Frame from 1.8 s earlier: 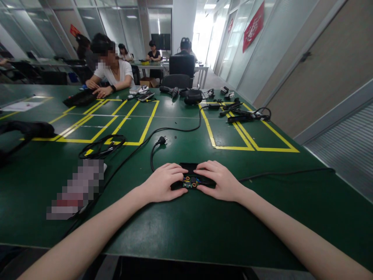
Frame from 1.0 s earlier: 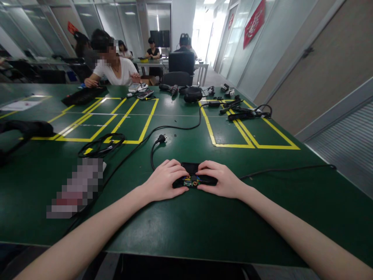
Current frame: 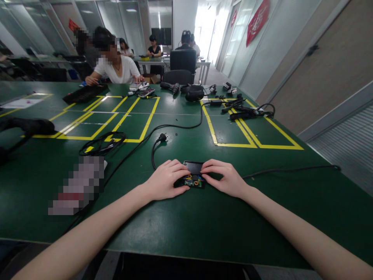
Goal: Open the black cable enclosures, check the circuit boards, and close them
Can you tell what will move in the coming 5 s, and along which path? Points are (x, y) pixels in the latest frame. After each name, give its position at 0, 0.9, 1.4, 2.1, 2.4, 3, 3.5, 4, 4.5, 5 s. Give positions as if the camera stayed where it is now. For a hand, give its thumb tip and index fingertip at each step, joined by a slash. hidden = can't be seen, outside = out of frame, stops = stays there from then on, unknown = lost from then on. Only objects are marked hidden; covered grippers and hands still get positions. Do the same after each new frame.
black enclosure lid: (194, 167) (193, 167) (194, 168) (194, 168) (194, 169) (194, 169) (195, 175) (194, 176) stops
left hand: (188, 188)/(190, 176) (188, 186)/(191, 176) (188, 186)/(191, 177) (187, 186)/(188, 176) (187, 185)/(189, 175) (187, 185)/(188, 177) (188, 185)/(184, 182) (190, 185)/(189, 177) (192, 185)/(192, 172) (192, 185)/(195, 171)
right hand: (203, 175)/(200, 177) (205, 173)/(199, 172) (202, 173)/(197, 164) (203, 174)/(201, 167) (203, 174)/(202, 167) (204, 175)/(202, 169) (204, 183)/(202, 177) (204, 187)/(200, 181) (200, 183)/(192, 175) (198, 186)/(192, 178)

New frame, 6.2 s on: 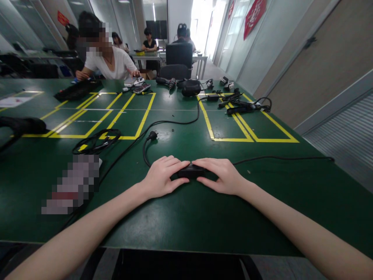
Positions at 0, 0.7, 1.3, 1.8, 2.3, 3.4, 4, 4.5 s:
black enclosure lid: (190, 170) (188, 171) (185, 173) (222, 140) (270, 128) hidden hidden hidden
black enclosure base: (190, 175) (188, 176) (185, 178) (221, 145) (269, 133) hidden (264, 140) hidden
left hand: (190, 181)/(190, 164) (190, 179)/(184, 171) (192, 181)/(181, 176) (185, 176)/(192, 167) (187, 183)/(190, 181) (186, 183)/(188, 184) stops
right hand: (198, 177)/(190, 166) (195, 177)/(188, 169) (195, 182)/(183, 172) (223, 149)/(217, 134) (266, 130)/(271, 122) unknown

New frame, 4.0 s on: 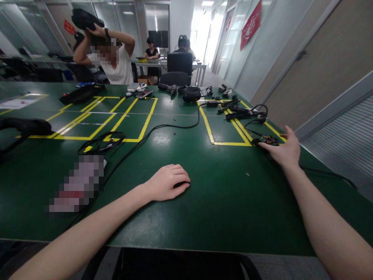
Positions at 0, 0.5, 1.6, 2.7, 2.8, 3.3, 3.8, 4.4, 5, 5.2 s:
circuit board with black power cable: (269, 141) hidden (202, 175) (198, 175) (196, 174) (192, 171) (192, 171) (192, 170) (192, 174) (192, 180)
black enclosure base: (262, 144) hidden (198, 188) (198, 188) (198, 188) (196, 187) (194, 184) stops
left hand: (189, 185)/(190, 186) (189, 184)/(190, 186) (192, 194)/(191, 171) (186, 182)/(188, 164) (186, 182)/(189, 165) (185, 180)/(189, 164) (183, 177)/(188, 163) (177, 171)/(179, 168) (176, 174)/(177, 175) (176, 178)/(175, 180)

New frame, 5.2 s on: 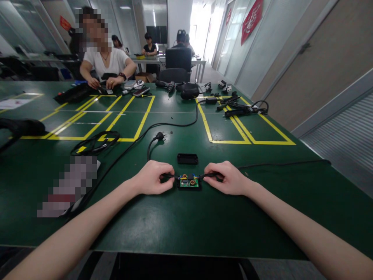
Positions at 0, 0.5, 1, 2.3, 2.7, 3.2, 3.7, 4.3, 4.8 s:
left hand: (171, 179)/(171, 181) (171, 181)/(173, 180) (173, 177)/(175, 177) (173, 175)/(174, 177) (174, 179)/(177, 176) (180, 183)/(185, 170) stops
right hand: (204, 179)/(207, 179) (202, 179)/(199, 177) (201, 183)/(199, 176) (199, 180)/(200, 178) (197, 169)/(191, 160) (199, 169)/(195, 172) (200, 169)/(193, 168) (200, 167)/(193, 162) (200, 169)/(194, 163)

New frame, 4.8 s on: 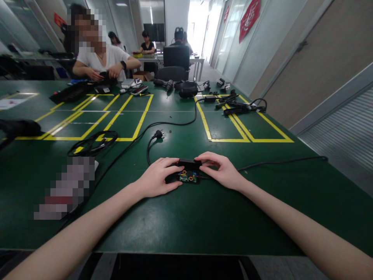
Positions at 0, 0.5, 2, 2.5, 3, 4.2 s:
black enclosure lid: (189, 164) (189, 166) (187, 176) (187, 176) (188, 178) (191, 179)
left hand: (179, 182)/(184, 170) (180, 182)/(182, 174) (187, 185)/(186, 172) stops
right hand: (200, 167)/(193, 162) (200, 168)/(194, 166) (194, 182)/(188, 174) (192, 182)/(186, 172) (191, 184)/(189, 176) (192, 185)/(189, 176)

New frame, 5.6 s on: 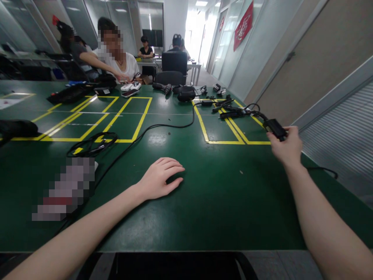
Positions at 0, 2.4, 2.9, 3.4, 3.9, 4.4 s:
black enclosure base: (275, 134) (262, 147) (262, 147) (262, 147) (259, 144) (261, 142)
left hand: (181, 178)/(185, 172) (182, 183)/(184, 179) stops
right hand: (254, 134)/(257, 132) (282, 138)/(274, 137) unknown

